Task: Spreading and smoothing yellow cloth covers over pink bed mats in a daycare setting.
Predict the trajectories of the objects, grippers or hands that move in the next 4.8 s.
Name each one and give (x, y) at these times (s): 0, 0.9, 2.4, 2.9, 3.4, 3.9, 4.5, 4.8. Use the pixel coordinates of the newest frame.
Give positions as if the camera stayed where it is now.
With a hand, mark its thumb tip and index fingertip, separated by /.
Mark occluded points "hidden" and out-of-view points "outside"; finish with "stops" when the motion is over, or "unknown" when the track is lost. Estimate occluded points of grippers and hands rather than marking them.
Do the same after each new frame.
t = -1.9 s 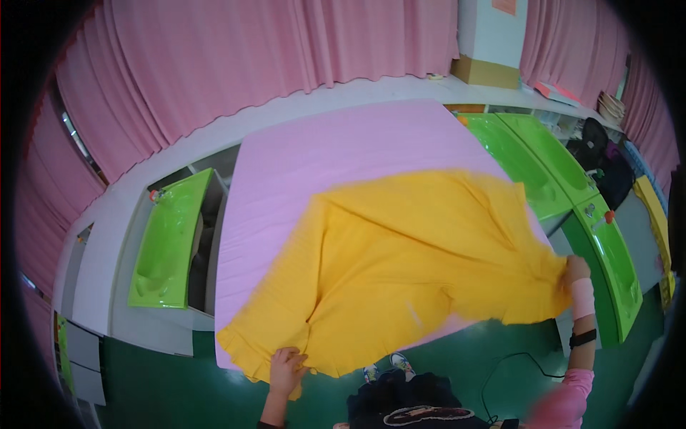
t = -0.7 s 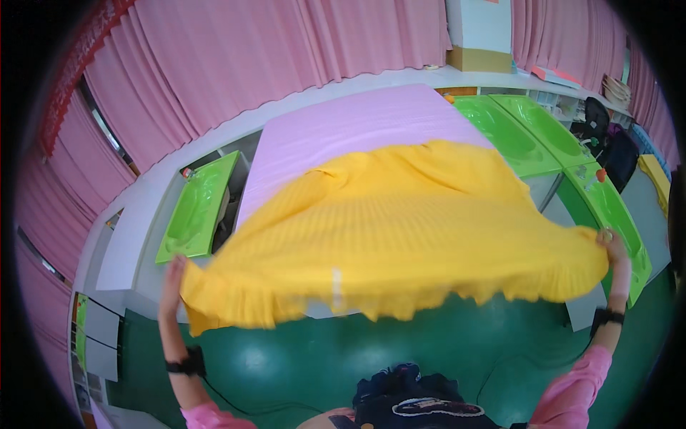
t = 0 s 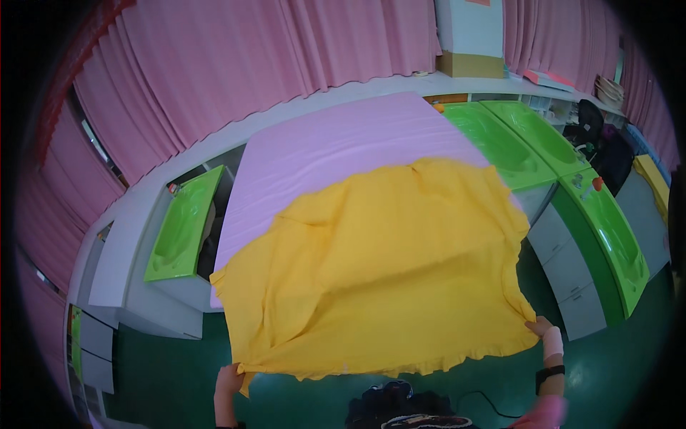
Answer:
yellow ruffled cloth cover: (386, 273) (306, 86) (358, 212) (350, 211) stops
right hand: (526, 325)/(527, 325) outside (544, 245)/(542, 246) (527, 291)/(526, 292) (457, 307)/(456, 309) (303, 356)/(306, 357) (186, 317)/(186, 318) (209, 295)/(208, 293)

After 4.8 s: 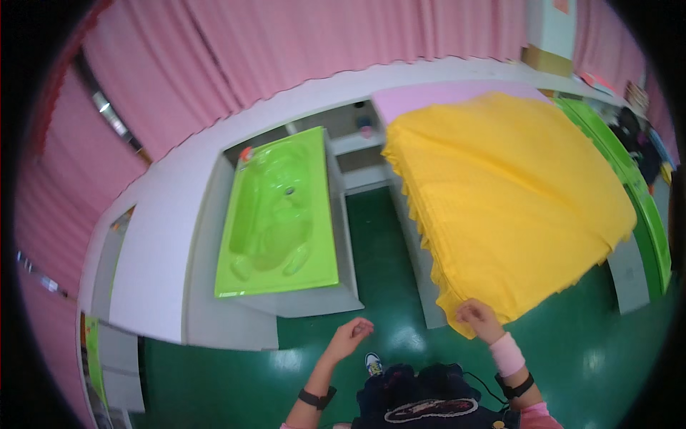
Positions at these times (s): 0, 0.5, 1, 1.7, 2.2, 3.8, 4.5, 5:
yellow ruffled cloth cover: (509, 193) (509, 193) (509, 193) (510, 195) (508, 185) (477, 136) (500, 183) (506, 185)
left hand: (368, 333)/(371, 328) (409, 235)/(412, 234) (380, 122)/(382, 123) (413, 129)/(416, 134) (415, 115)/(420, 118) (362, 90)/(363, 91) (396, 92)/(396, 95) (410, 100)/(412, 104)
right hand: (465, 314)/(461, 313) (550, 336)/(548, 334) (564, 332)/(562, 331) (543, 284)/(542, 281) (529, 269)/(528, 268) (467, 149)/(467, 150) (453, 338)/(460, 355) (431, 371)/(428, 371)

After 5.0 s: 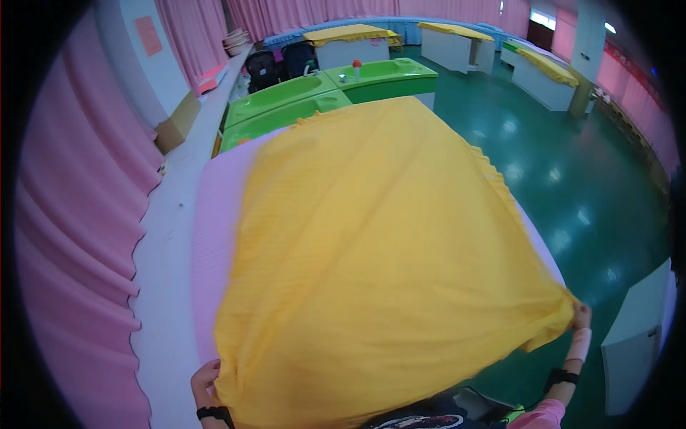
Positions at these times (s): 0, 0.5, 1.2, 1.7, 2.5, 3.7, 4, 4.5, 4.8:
yellow ruffled cloth cover: (381, 252) (371, 244) (349, 222) (355, 203) (343, 203) (320, 202) (314, 208) (330, 224) (323, 251)
left hand: (228, 369)/(232, 365) (226, 376)/(226, 372) (204, 233)/(207, 235) (269, 195)/(276, 199) (259, 192)/(268, 194) (192, 221)/(194, 219) (173, 221)/(158, 214) (208, 316)/(193, 308) (243, 363)/(244, 365)
right hand: (574, 302)/(572, 304) (553, 255)/(557, 246) (378, 232)/(376, 210) (367, 261)/(360, 231) (356, 259)/(345, 232) (358, 260)/(346, 233) (363, 260)/(350, 234) (367, 259)/(354, 236) (368, 252)/(357, 228)

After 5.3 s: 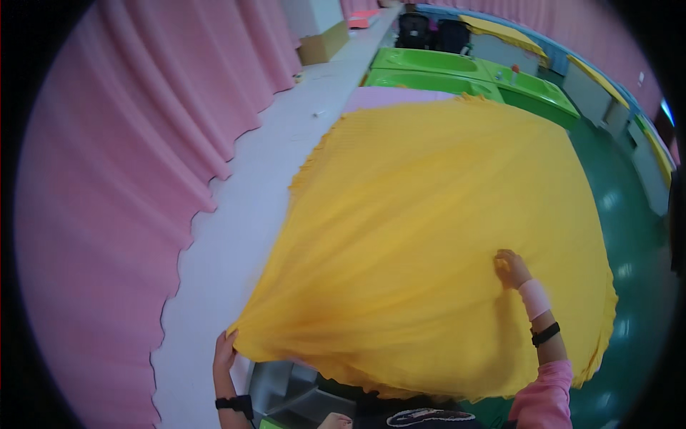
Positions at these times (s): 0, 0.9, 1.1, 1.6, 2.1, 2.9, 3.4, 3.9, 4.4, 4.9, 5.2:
yellow ruffled cloth cover: (439, 236) (486, 256) (493, 263) (491, 251) (506, 247) (608, 254) (624, 229) (624, 229) hidden hidden hidden
left hand: (236, 332)/(238, 327) (221, 340)/(214, 330) (216, 345)/(213, 338) (252, 354)/(232, 348) (389, 343)/(368, 324) (524, 337)/(519, 319) (602, 341)/(599, 335) (633, 283)/(632, 281) (647, 240)/(646, 240) (626, 215)/(625, 215) (628, 198)/(627, 199)
right hand: (498, 271)/(498, 258) (571, 378)/(570, 378) (592, 385)/(590, 388) (575, 394)/(576, 395) (585, 369)/(583, 369) (584, 384)/(584, 386) (614, 367)/(613, 367) (620, 369)/(619, 370) (637, 329)/(636, 330) (652, 271)/(651, 272) (651, 266)/(651, 268)

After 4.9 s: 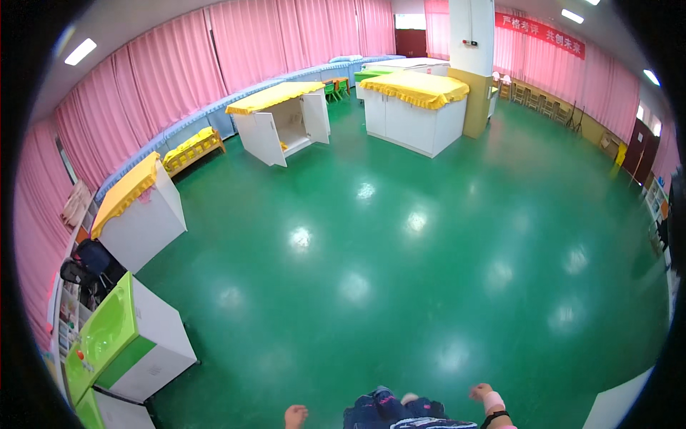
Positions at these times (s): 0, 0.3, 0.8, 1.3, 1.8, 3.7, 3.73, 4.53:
yellow ruffled cloth cover: hidden (282, 144) (282, 144) (282, 144) (282, 144) (280, 147) (280, 145) (291, 86)
left hand: (301, 409)/(303, 407) (308, 341)/(309, 339) (290, 272)/(291, 272) (288, 183)/(289, 183) (284, 162)/(285, 162) (308, 157)/(308, 159) (307, 156)/(308, 158) (288, 127)/(288, 129)
right hand: (472, 392)/(472, 393) (473, 362)/(475, 362) (406, 217)/(406, 218) (400, 185)/(400, 186) (354, 140)/(354, 140) (283, 145)/(285, 146) (283, 143)/(285, 145) (288, 91)/(290, 92)

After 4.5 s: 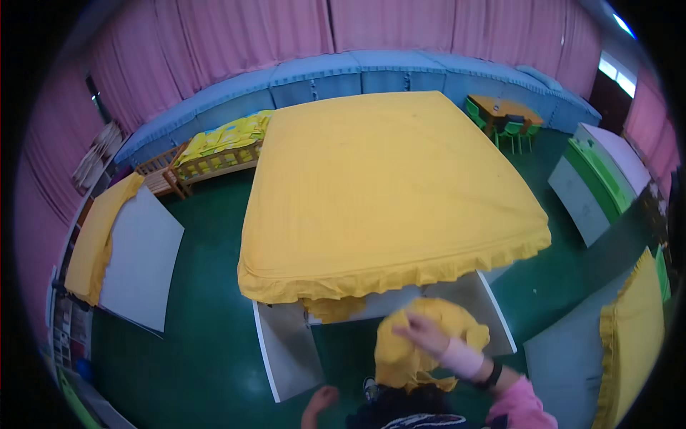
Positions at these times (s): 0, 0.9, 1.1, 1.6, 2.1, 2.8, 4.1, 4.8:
yellow ruffled cloth cover: (423, 349) (471, 252) (539, 255) (636, 354) hidden (636, 242) (564, 133) (555, 97)
left hand: (334, 394)/(336, 391) (275, 388)/(261, 381) (276, 382)/(261, 374) (389, 374)/(393, 371) (536, 394)/(537, 383) (588, 284)/(585, 281) (530, 132)/(529, 133) (535, 95)/(536, 98)
right hand: (396, 329)/(404, 329) (611, 194)/(607, 176) unknown

